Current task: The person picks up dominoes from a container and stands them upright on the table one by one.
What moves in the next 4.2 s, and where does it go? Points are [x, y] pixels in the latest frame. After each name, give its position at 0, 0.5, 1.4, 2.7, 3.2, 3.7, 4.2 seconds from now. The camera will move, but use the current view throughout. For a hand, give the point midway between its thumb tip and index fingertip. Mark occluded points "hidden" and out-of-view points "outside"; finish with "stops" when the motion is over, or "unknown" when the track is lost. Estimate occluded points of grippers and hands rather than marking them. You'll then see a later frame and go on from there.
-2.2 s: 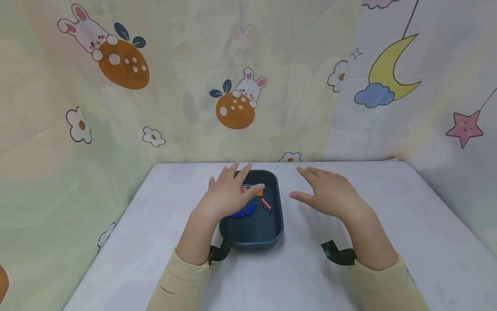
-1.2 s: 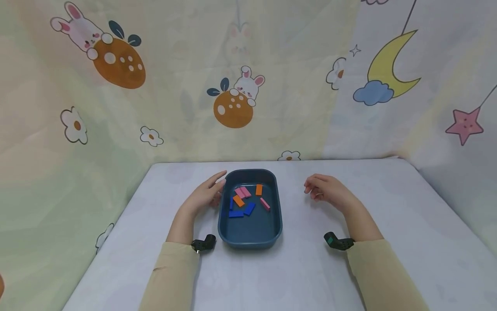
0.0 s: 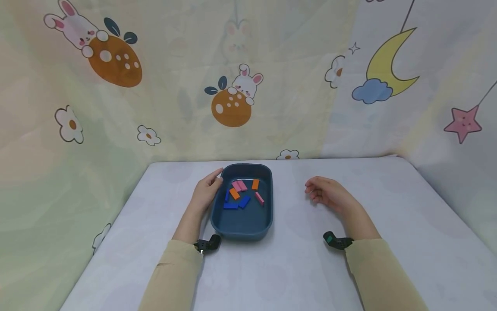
dark teal plastic container: [243, 201] [247, 196] [250, 195] stops
blue domino: [244, 201] [244, 201] [244, 201] [244, 201] [244, 201] [238, 196] [235, 181]
right hand: [310, 185] [309, 184] [260, 189] [254, 193] [244, 194] [247, 198] [245, 182]

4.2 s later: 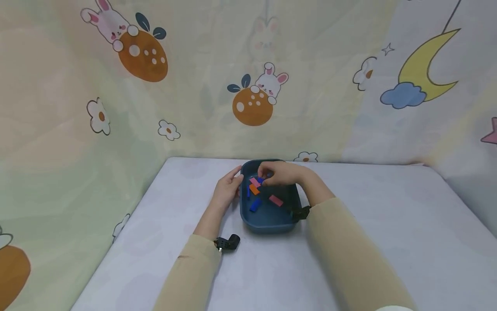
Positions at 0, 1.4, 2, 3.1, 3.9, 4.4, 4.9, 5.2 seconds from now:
blue domino: [261, 181] [319, 191] [319, 191] hidden [319, 192] stops
pink domino: [254, 182] [254, 182] [254, 182] [254, 182] [254, 183] [253, 183] [253, 177] [260, 164]
right hand: [264, 182] [321, 191] [321, 189] [264, 174] [254, 186] [256, 183] [258, 179] [261, 168]

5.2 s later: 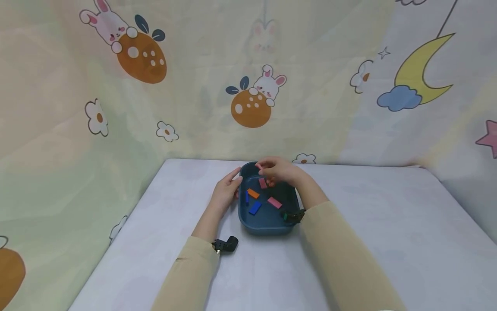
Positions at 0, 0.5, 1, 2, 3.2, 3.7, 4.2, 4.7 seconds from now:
pink domino: [259, 166] [294, 158] [328, 176] [324, 193] stops
right hand: [259, 170] [292, 162] [325, 179] [324, 193] [327, 179] [285, 165] [263, 175] [258, 182]

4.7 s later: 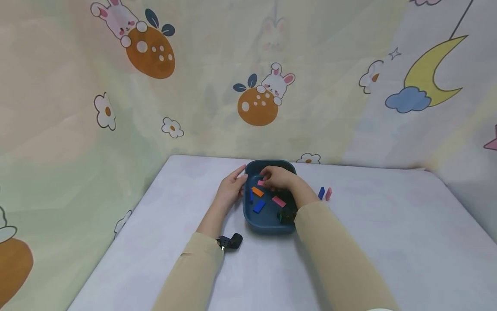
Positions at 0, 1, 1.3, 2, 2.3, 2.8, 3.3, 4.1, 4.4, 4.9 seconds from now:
pink domino: [262, 183] [264, 184] [263, 175] [286, 166] [305, 166] [333, 177] [338, 190] [337, 195] stops
right hand: [263, 181] [264, 186] [265, 178] [287, 168] [307, 168] [334, 177] [342, 190] [342, 194] [344, 187] [321, 168]

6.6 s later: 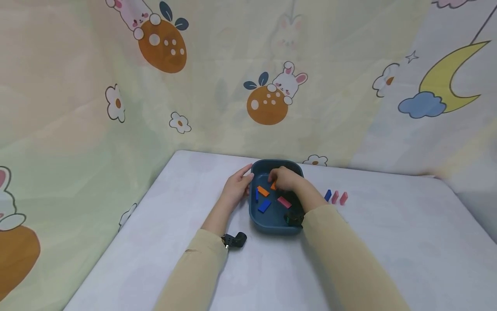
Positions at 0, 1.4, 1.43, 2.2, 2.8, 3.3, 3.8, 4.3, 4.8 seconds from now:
orange domino: [274, 185] [284, 173] [288, 172] [358, 190] [353, 199] stops
right hand: [275, 185] [288, 177] [291, 176] [363, 191] [357, 200] [357, 200] [358, 196] [337, 178] [280, 176]

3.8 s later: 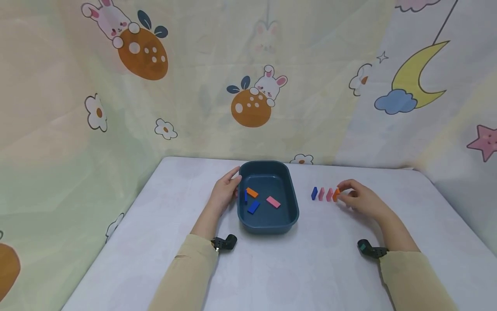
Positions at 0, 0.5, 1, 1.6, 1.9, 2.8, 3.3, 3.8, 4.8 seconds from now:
orange domino: [252, 193] [252, 193] [252, 193] [251, 192] [250, 192] [251, 184] [268, 169] [317, 168] [343, 194]
right hand: [341, 191] [320, 175] [267, 177] [254, 190] [253, 194] [255, 187] [272, 174] [317, 170] [345, 195]

